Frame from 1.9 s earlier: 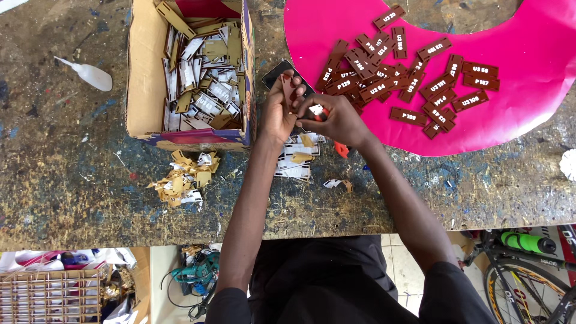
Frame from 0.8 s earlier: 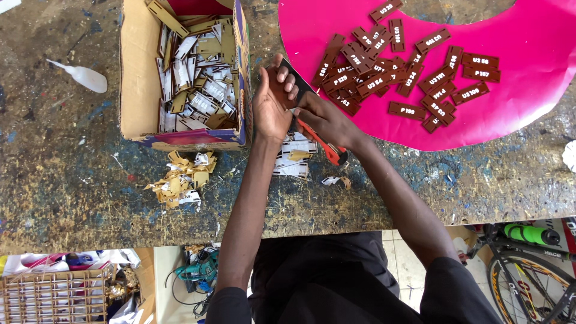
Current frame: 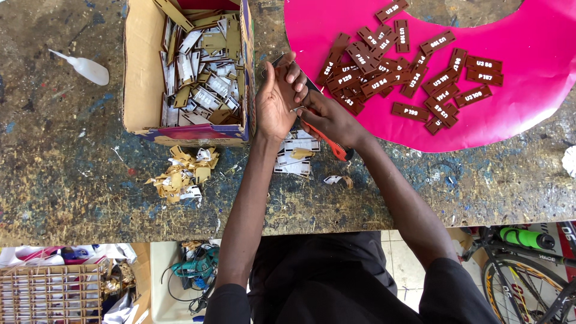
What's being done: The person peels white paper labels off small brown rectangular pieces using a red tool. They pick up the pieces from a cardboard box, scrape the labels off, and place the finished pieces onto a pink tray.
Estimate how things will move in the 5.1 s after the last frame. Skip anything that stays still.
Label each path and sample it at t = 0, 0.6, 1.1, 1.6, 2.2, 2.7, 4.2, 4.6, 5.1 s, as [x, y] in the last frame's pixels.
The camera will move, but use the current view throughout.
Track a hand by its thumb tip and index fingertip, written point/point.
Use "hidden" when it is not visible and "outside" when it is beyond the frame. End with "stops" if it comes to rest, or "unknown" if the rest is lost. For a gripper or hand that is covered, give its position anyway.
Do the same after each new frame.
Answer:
brown tag marked U3 164: [285, 88] [287, 88] [290, 88] [292, 89] [288, 90] [290, 88] [292, 60] [297, 59] [299, 60]
red utility knife: [324, 139] [324, 138] [325, 137] [325, 137] [323, 136] [325, 136] [333, 116] stops
white paper label with tan underside: hidden [287, 88] hidden hidden hidden hidden [292, 60] [297, 59] [299, 60]
left hand: [268, 63]/[295, 55] [270, 64]/[294, 65] [273, 67]/[293, 65] [277, 68]/[291, 65] [276, 69]/[291, 64] [279, 69]/[293, 64] [302, 73]/[308, 63] [305, 75]/[312, 70] [307, 73]/[313, 68]
right hand: [299, 114]/[305, 116] [298, 115]/[305, 116] [299, 110]/[307, 113] [299, 110]/[307, 113] [299, 110]/[303, 111] [298, 110]/[306, 113] [325, 77]/[327, 88] [321, 77]/[322, 97] [327, 79]/[318, 91]

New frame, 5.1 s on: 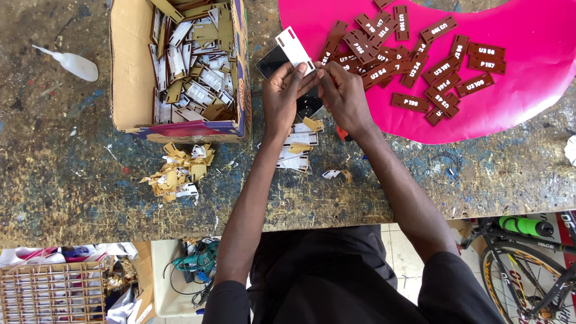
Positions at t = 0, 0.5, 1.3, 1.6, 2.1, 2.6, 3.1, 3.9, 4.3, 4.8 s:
brown tag marked U3 164: [295, 51] [297, 53] [301, 63] [301, 64] [297, 63] [309, 71] [319, 78] [318, 73] [300, 57] [297, 52]
red utility knife: [333, 110] [336, 111] [339, 103] [340, 104] [342, 106] [336, 107] [338, 109] [328, 127] [333, 134] [335, 138]
white paper label with tan underside: [295, 51] [299, 53] [302, 63] [301, 64] [298, 63] [306, 70] [314, 78] [297, 137] [289, 140] [288, 148]
left hand: [304, 65]/[310, 60] [309, 66]/[314, 62] [301, 69]/[289, 69] [302, 70]/[293, 72] [297, 68]/[285, 63] [305, 68]/[305, 47] [299, 65]/[327, 57] [292, 61]/[319, 60] [278, 57]/[298, 39] [272, 56]/[291, 29]
right hand: [325, 71]/[316, 83] [323, 72]/[316, 84] [321, 73]/[331, 85] [310, 84]/[321, 92] [310, 78]/[322, 70] [311, 83]/[320, 86] [324, 81]/[334, 84] [303, 141]/[303, 136] [299, 144]/[302, 146] [305, 145]/[297, 146]

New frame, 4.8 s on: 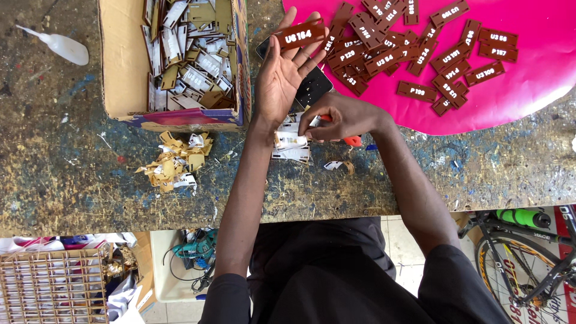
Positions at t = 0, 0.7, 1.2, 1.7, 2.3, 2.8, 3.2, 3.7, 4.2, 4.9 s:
brown tag marked U3 164: [300, 35] [301, 37] [308, 38] [312, 42] [320, 45] stops
red utility knife: [337, 129] [335, 125] [329, 98] [331, 93] stops
white paper label with tan underside: [290, 140] [296, 135] [335, 148] stops
left hand: [273, 40]/[293, 10] [275, 41]/[293, 11] [295, 48]/[302, 22] [306, 53]/[306, 35] [315, 58]/[318, 37] [316, 59]/[322, 40] [313, 58]/[317, 37] [316, 58]/[321, 39] stops
right hand: [306, 135]/[298, 136] [305, 131]/[299, 131] [320, 57]/[313, 68] [325, 52]/[317, 65] [329, 51]/[334, 66] [330, 52]/[331, 65] [331, 52]/[332, 64] [336, 47]/[338, 65] [335, 47]/[336, 64] [335, 47]/[332, 61]

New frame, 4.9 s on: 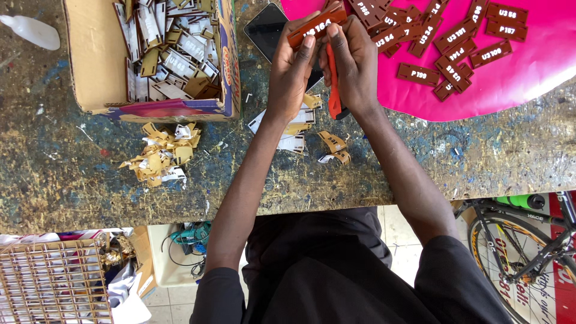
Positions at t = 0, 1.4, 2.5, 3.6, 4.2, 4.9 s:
brown tag marked U3 164: [317, 26] [316, 27] [314, 25] [306, 32] stops
left hand: [311, 40]/[318, 17] [311, 40]/[317, 18] [308, 39]/[313, 14] [299, 39]/[301, 27] [301, 38]/[301, 26] [303, 41]/[305, 27]
right hand: [332, 28]/[329, 44] [331, 27]/[327, 43] [324, 34]/[324, 43] [316, 34]/[324, 28] [319, 34]/[325, 18] [316, 37]/[326, 19]

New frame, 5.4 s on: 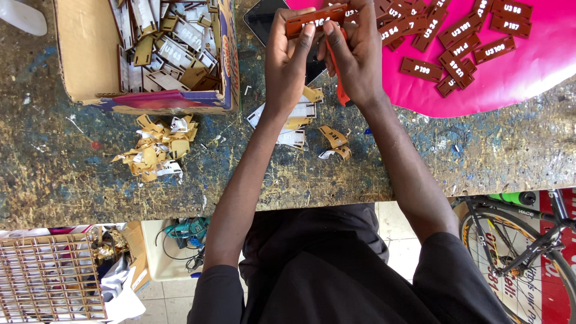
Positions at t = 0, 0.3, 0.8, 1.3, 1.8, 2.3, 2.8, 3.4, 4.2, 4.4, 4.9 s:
brown tag marked U3 164: [316, 21] [317, 21] [318, 21] [317, 21] [318, 21] [310, 18] [318, 29] [311, 14] [321, 16] [325, 13] [324, 20]
red utility knife: [337, 67] [337, 67] [337, 67] [338, 67] [339, 65] [354, 41] [366, 39] [324, 74] stops
left hand: [310, 29]/[312, 15] [310, 31]/[314, 15] [312, 30]/[314, 16] [311, 29]/[313, 15] [312, 30]/[315, 15] [305, 27]/[307, 7] [316, 32]/[324, 16] [286, 23]/[303, 3] [295, 34]/[311, 7] [300, 36]/[314, 8] [305, 39]/[319, 12]
right hand: [327, 23]/[333, 7] [323, 26]/[333, 8] [326, 24]/[333, 12] [328, 24]/[332, 14] [328, 25]/[334, 13] [318, 24]/outside [342, 14]/[340, 18] [322, 32]/[315, 44] [323, 33]/[316, 47] [326, 32]/[321, 47] [325, 33]/[316, 38]

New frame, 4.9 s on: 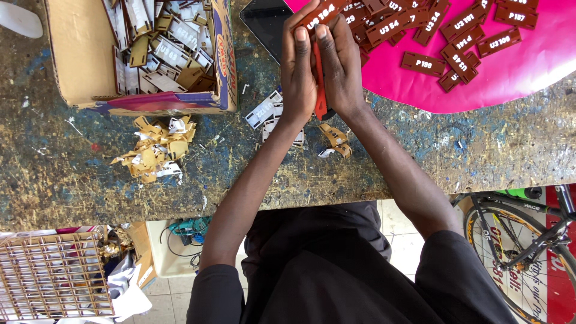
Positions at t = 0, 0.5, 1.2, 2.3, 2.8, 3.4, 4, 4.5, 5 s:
brown tag marked U3 164: [320, 15] [322, 17] [324, 18] [326, 17] [322, 17] [288, 8] [309, 31] [297, 37] [337, 28]
red utility knife: [320, 76] [319, 77] [323, 79] [321, 77] [323, 77] [326, 78] [347, 68] [354, 63] [382, 88]
left hand: [300, 36]/[314, 7] [300, 36]/[319, 7] [301, 38]/[319, 11] [300, 35]/[322, 8] [299, 36]/[319, 11] [270, 22]/outside [306, 28]/[311, 21] [284, 21]/[294, 23] [290, 22]/[301, 10]
right hand: [321, 29]/[312, 35] [322, 29]/[312, 30] [321, 29]/[310, 13] [324, 26]/[314, 10] [320, 29]/[314, 1] [295, 51]/[301, 47] [333, 13]/[331, 36] [346, 3]/[337, 30] [358, 42]/[358, 50]

